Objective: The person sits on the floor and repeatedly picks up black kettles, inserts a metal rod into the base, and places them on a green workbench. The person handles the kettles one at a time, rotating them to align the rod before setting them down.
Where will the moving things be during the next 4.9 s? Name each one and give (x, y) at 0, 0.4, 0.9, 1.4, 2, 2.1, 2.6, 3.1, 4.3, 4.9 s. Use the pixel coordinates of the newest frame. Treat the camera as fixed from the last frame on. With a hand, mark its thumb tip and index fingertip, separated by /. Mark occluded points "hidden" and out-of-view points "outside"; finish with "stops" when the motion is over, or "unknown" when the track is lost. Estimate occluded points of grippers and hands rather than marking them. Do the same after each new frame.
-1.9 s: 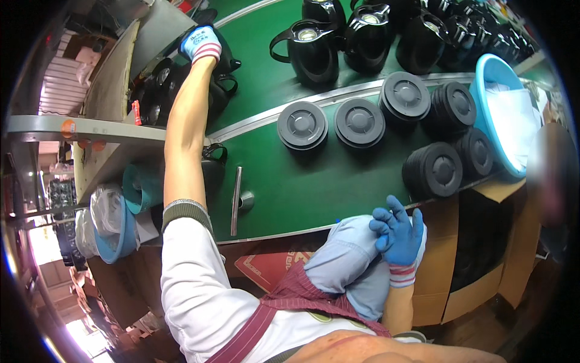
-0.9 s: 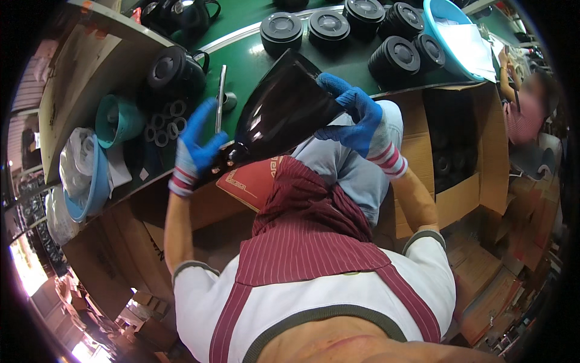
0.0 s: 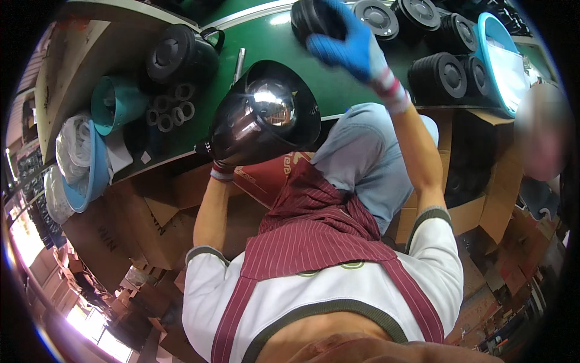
glossy black kettle: (261, 116) (284, 137) (338, 152) (358, 151) (338, 169) (347, 167) (331, 165) (365, 173) (275, 151) (306, 172)
round black kettle base cap: (313, 23) (347, 140) (389, 140) (407, 145) (407, 195) (415, 183) (398, 212) (439, 201) (334, 165) (325, 122)
left hand: (255, 130)/(249, 108) (269, 128)/(266, 105) (287, 141)/(303, 120) (311, 138)/(324, 114) (293, 148)/(296, 126) (298, 148)/(300, 125) (286, 125)/(310, 124) (272, 130)/(294, 110) (287, 124)/(319, 122) (322, 156)/(341, 151)
right hand: (303, 53)/(311, 3) (336, 187)/(358, 97) (393, 133)/(381, 101) (424, 136)/(405, 101) (407, 226)/(443, 160) (414, 207)/(431, 142) (381, 256)/(426, 197) (449, 226)/(456, 155) (439, 253)/(431, 212) (438, 230)/(432, 189)

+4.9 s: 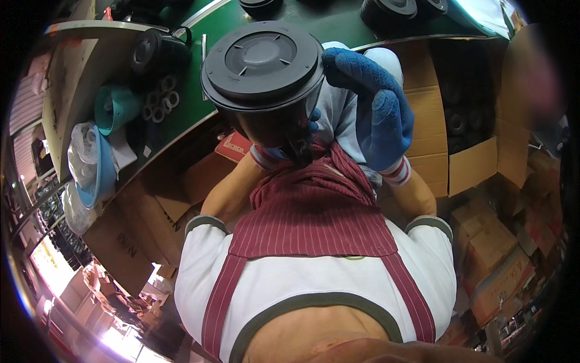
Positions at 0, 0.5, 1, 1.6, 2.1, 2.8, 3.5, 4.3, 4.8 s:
glossy black kettle: (276, 123) (268, 93) (272, 86) outside hidden hidden hidden hidden hidden
glossy black kettle: outside outside outside outside outside outside (226, 95) (238, 87) (250, 94)
round black kettle base cap: (262, 60) (328, 82) (348, 65) hidden hidden hidden hidden hidden hidden
round black kettle base cap: outside outside outside outside outside outside outside (231, 19) (289, 76)
left hand: (286, 103)/(307, 97) (231, 113)/(245, 88) (231, 100)/(226, 82) unknown
right hand: (387, 102)/(353, 59) (323, 135)/(329, 43) (354, 90)/(337, 26) (388, 47)/(382, 32) (368, 50)/(360, 40) (251, 19)/outside (252, 118)/(250, 94) (236, 49)/(224, 1) (293, 130)/(282, 45)

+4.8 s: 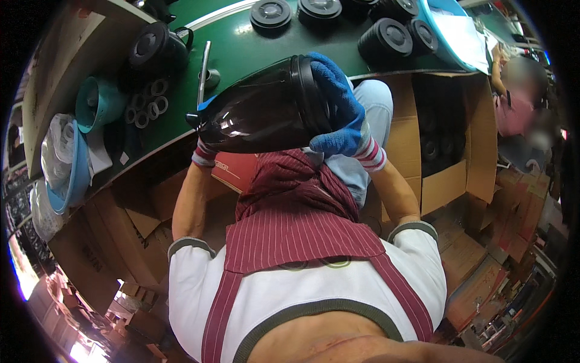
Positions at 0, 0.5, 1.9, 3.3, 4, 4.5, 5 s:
glossy black kettle: (256, 109) (301, 113) (292, 95) (335, 128) (342, 162) (346, 162) (343, 169)
round black kettle base cap: (313, 98) (359, 109) (358, 87) (408, 138) (353, 139) (347, 147) (343, 154)
metal T-handle wrench: (206, 75) (206, 75) (206, 75) (206, 75) (200, 66) (376, 119) (352, 106)
left hand: (222, 121)/(236, 105) (259, 111)/(256, 81) (245, 93)/(233, 50) (281, 121)/(280, 88) (210, 71)/(193, 68) (360, 132)/(368, 105) (355, 137)/(343, 116)
right hand: (307, 149)/(313, 67) (357, 109)/(355, 73) (335, 106)/(364, 69) (416, 147)/(406, 100) (353, 162)/(365, 112) (374, 145)/(379, 102) (339, 98)/(336, 85)

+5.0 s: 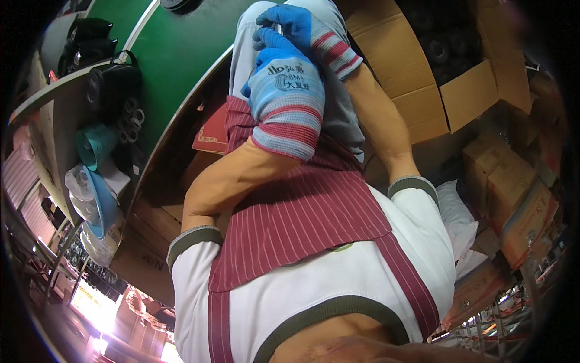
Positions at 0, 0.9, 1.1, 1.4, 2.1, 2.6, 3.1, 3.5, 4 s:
glossy black kettle: (290, 105) (289, 123) (289, 123) (293, 109) (218, 4) outside hidden hidden hidden
glossy black kettle: (91, 29) (91, 29) (91, 29) (91, 29) (91, 29) (91, 29) (88, 22) (92, 2) (138, 50)
round black kettle base cap: (290, 88) (286, 107) (287, 102) (290, 79) outside outside hidden hidden hidden
metal T-handle wrench: (275, 31) (287, 79) (294, 78) (278, 35) (148, 58) (148, 58) (148, 58) (148, 58) hidden
left hand: (298, 62)/(271, 47) (273, 94)/(269, 64) (282, 84)/(285, 56) (264, 52)/(260, 21) (181, 64)/(158, 53) outside outside (96, 4)/(85, 0) (119, 85)/(107, 64)
right hand: (274, 28)/(264, 18) (319, 70)/(310, 64) (332, 86)/(328, 74) (312, 88)/(320, 49) (272, 39)/outside outside outside outside (164, 50)/(129, 45)

